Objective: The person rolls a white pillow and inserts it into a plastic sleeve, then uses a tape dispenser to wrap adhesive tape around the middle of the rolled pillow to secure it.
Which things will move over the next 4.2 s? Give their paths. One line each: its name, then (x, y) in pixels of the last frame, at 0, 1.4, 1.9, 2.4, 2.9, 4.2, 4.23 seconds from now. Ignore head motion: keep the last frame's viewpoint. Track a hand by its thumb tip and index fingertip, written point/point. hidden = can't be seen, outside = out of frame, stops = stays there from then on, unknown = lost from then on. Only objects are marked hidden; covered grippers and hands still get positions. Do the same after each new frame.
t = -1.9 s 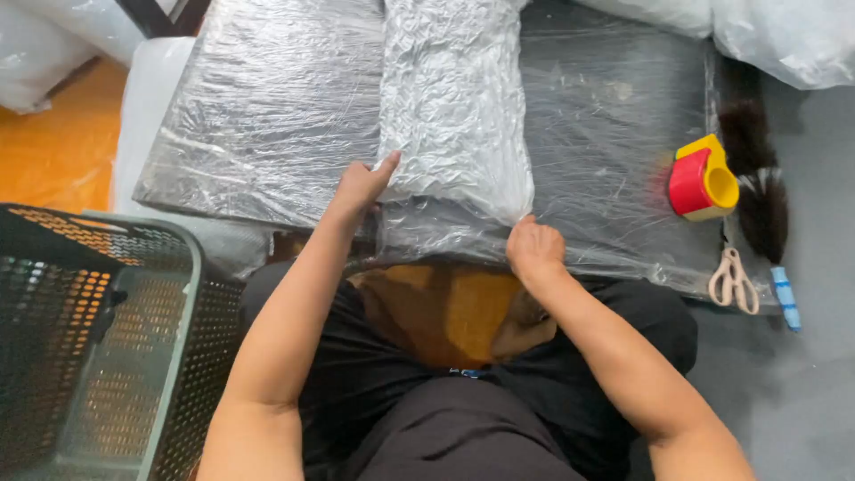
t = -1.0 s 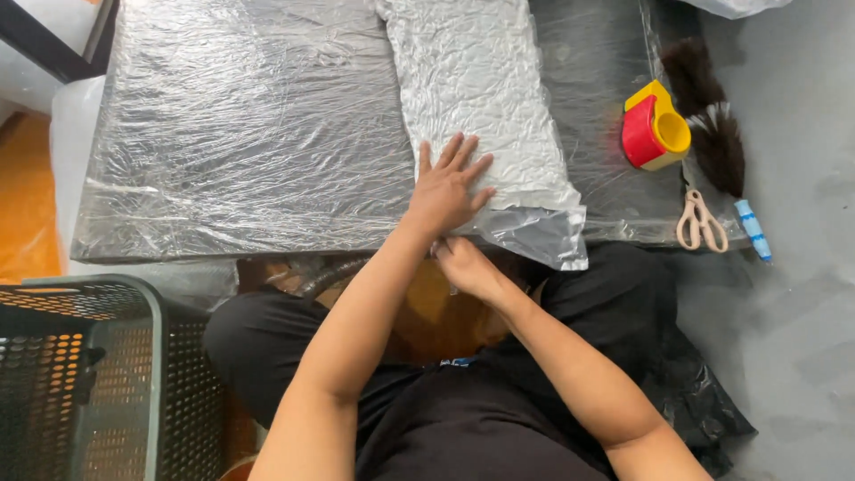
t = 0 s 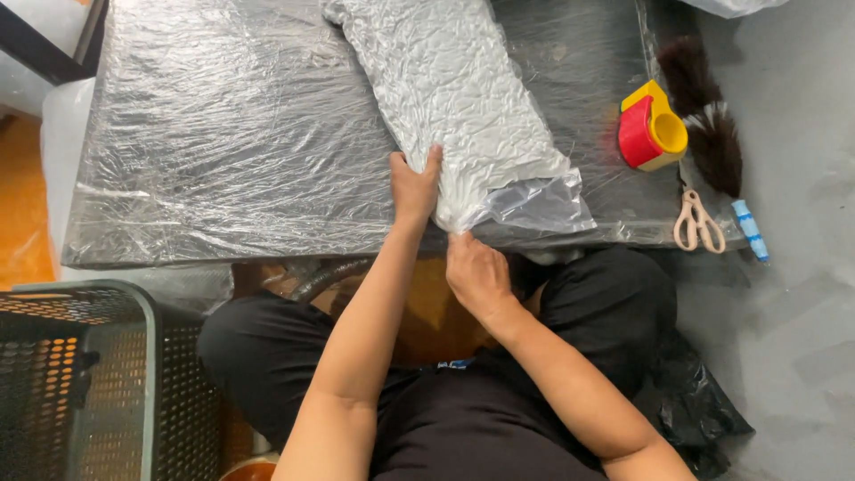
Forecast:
left hand: (438, 146)/(415, 160) (473, 248)/(467, 248) (450, 253)/(458, 254) (446, 251)/(451, 266) (450, 282)/(435, 266) (437, 266)/(436, 267) (438, 265)/(436, 267)
right hand: (451, 240)/(462, 253) (467, 273)/(471, 265) (461, 286)/(467, 264) (454, 260)/(447, 262) (444, 260)/(448, 265) outside outside

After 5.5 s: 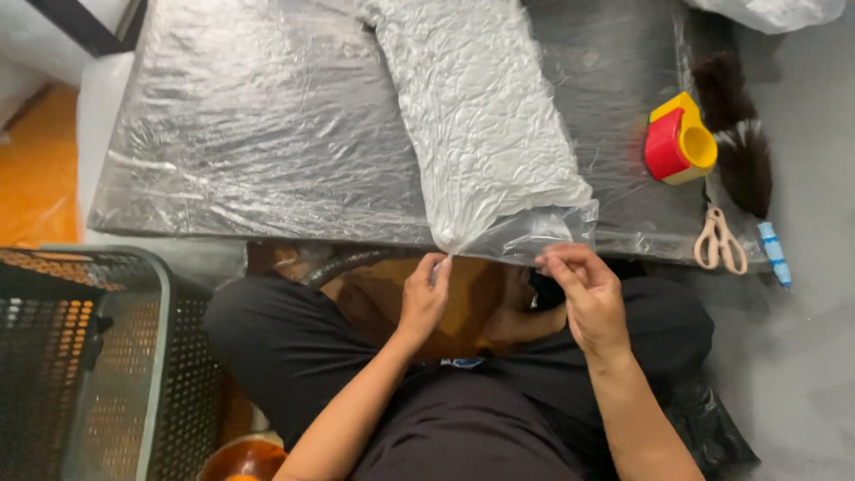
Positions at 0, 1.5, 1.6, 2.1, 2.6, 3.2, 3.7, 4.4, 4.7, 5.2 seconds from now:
white pillow compressed in clear plastic: (477, 110) (481, 124) (482, 124) (482, 126) (484, 131) (483, 137) (476, 135) (478, 122) (477, 119) (484, 139)
strip of clear adhesive tape: (534, 258) (455, 266) (455, 268) (462, 269) (462, 276) (439, 272) (420, 269) (440, 276) (449, 279) (464, 283)
left hand: (446, 261)/(450, 261) (441, 258)/(455, 272) (444, 259)/(456, 274) (448, 256)/(450, 272) (448, 259)/(448, 278) (443, 267)/(452, 286) (439, 270)/(446, 278) (446, 279)/(444, 282) (453, 287)/(444, 285) (453, 288)/(454, 283)
right hand: (555, 262)/(553, 256) (463, 259)/(468, 248) (459, 261)/(465, 249) (466, 265)/(471, 257) (470, 277)/(469, 277) (441, 272)/(437, 265) (412, 258)/(403, 259) (414, 279)/(413, 260) (425, 269)/(425, 263) (478, 285)/(480, 281)

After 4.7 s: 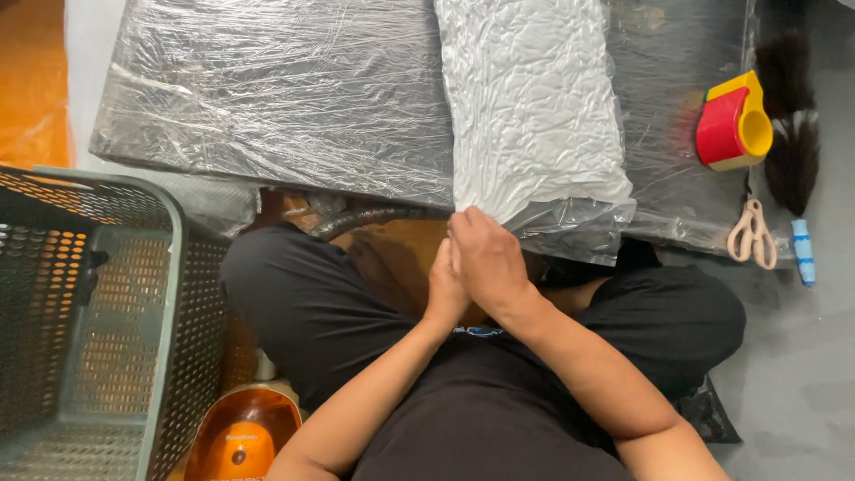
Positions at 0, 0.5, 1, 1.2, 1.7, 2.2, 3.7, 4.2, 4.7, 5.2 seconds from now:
white pillow compressed in clear plastic: (530, 80) (534, 103) (529, 106) (525, 106) (522, 106) (522, 98) (523, 109) stops
left hand: (476, 258)/(466, 255) (480, 261)/(481, 255) (460, 256)/(463, 262) (458, 256)/(462, 264) (449, 256)/(444, 256) (450, 261)/(445, 252) (462, 259)/(461, 260) stops
right hand: (456, 238)/(457, 232) (506, 260)/(507, 255) (460, 238)/(458, 254) (443, 236)/(438, 242) (451, 235)/(440, 254) (450, 248)/(416, 222) (480, 265)/(496, 265) (475, 266)/(472, 261) (483, 263)/(477, 263) (483, 269)/(481, 264)

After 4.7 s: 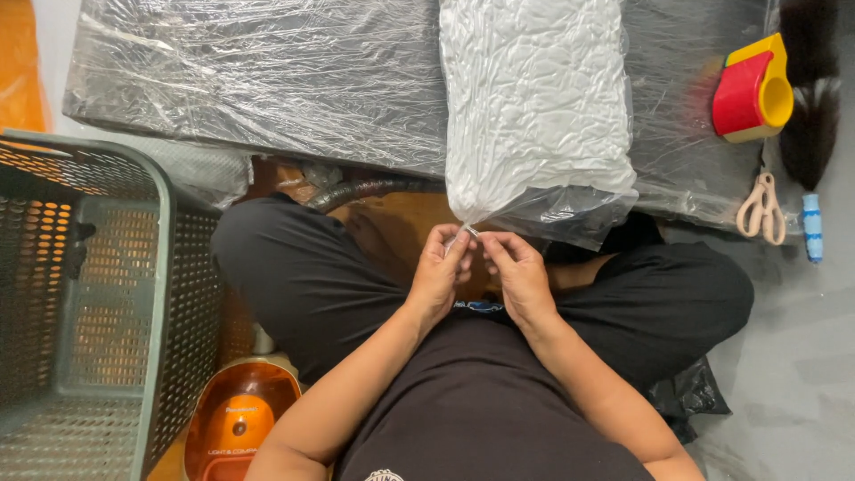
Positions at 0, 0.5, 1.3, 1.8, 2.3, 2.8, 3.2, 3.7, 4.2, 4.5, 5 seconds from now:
left hand: (465, 231)/(462, 229) (466, 232)/(462, 229) (468, 235)/(465, 229) (468, 233)/(468, 229) (472, 238)/(475, 238) (475, 239)/(480, 240) (471, 240)/(479, 245) (485, 248)/(485, 247) (490, 269)/(493, 259) (500, 245)/(502, 239) (500, 240)/(506, 220)
right hand: (486, 237)/(480, 237) (487, 242)/(484, 237) (479, 239)/(483, 234) (477, 241)/(478, 237) (489, 242)/(480, 252) (492, 246)/(488, 248) (486, 244)/(490, 246) (481, 244)/(484, 240) (486, 253)/(484, 242) (485, 252)/(482, 240) (494, 236)/(495, 226)

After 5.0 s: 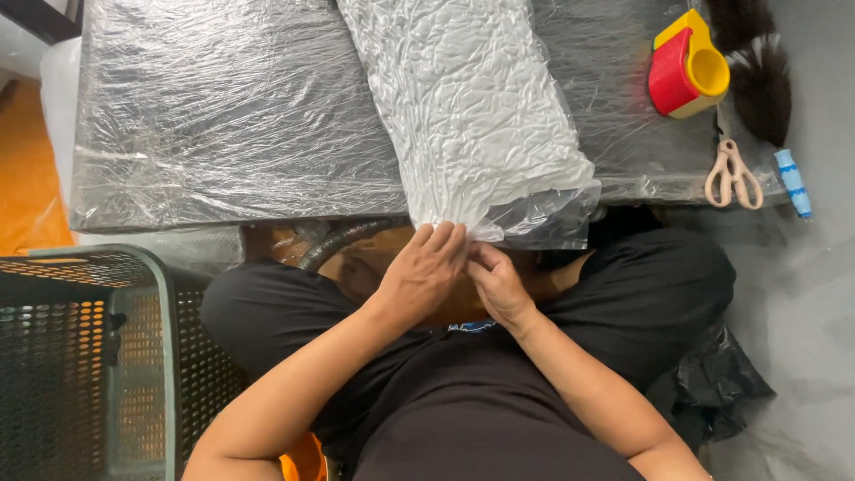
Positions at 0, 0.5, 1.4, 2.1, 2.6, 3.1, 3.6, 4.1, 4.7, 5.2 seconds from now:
white pillow compressed in clear plastic: (461, 94) (457, 89) (438, 64) (415, 26) (424, 14) outside outside outside outside outside
left hand: (460, 262)/(463, 242) (462, 242)/(467, 220) (422, 191)/(417, 190) (404, 130)/(417, 98) (429, 113)/(417, 21) (425, 64)/(383, 35) (410, 10)/(408, 22) outside/(397, 7) (434, 77)/outside (427, 44)/outside
right hand: (457, 259)/(455, 250) (464, 250)/(463, 239) (470, 180)/(448, 160) (443, 127)/(434, 102) (434, 76)/(439, 38) (458, 87)/outside (474, 58)/outside (469, 19)/(446, 3) (463, 8)/(445, 12) (478, 62)/outside

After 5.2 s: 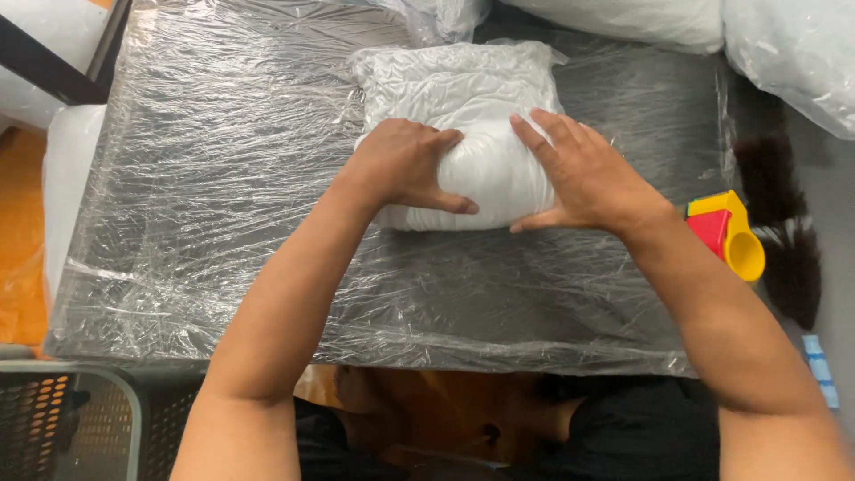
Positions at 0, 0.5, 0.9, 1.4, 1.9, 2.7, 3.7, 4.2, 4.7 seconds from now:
white pillow compressed in clear plastic: (470, 155) (494, 232) (494, 323) (503, 266) (500, 233) (517, 223) (500, 224) (502, 273) (507, 301)
left hand: (469, 218)/(455, 145) (487, 304)/(483, 217) (495, 408)/(478, 301) (500, 260)/(468, 243) (501, 180)/(461, 210) (547, 200)/(497, 154) (529, 184)/(473, 145) (516, 337)/(469, 212) (516, 378)/(505, 217)
right hand: (519, 236)/(514, 120) (537, 307)/(546, 210) (549, 401)/(546, 302) (554, 271)/(536, 233) (533, 199)/(529, 219) (555, 134)/(550, 110) (507, 139)/(513, 168) (517, 247)/(547, 239) (505, 326)/(545, 234)

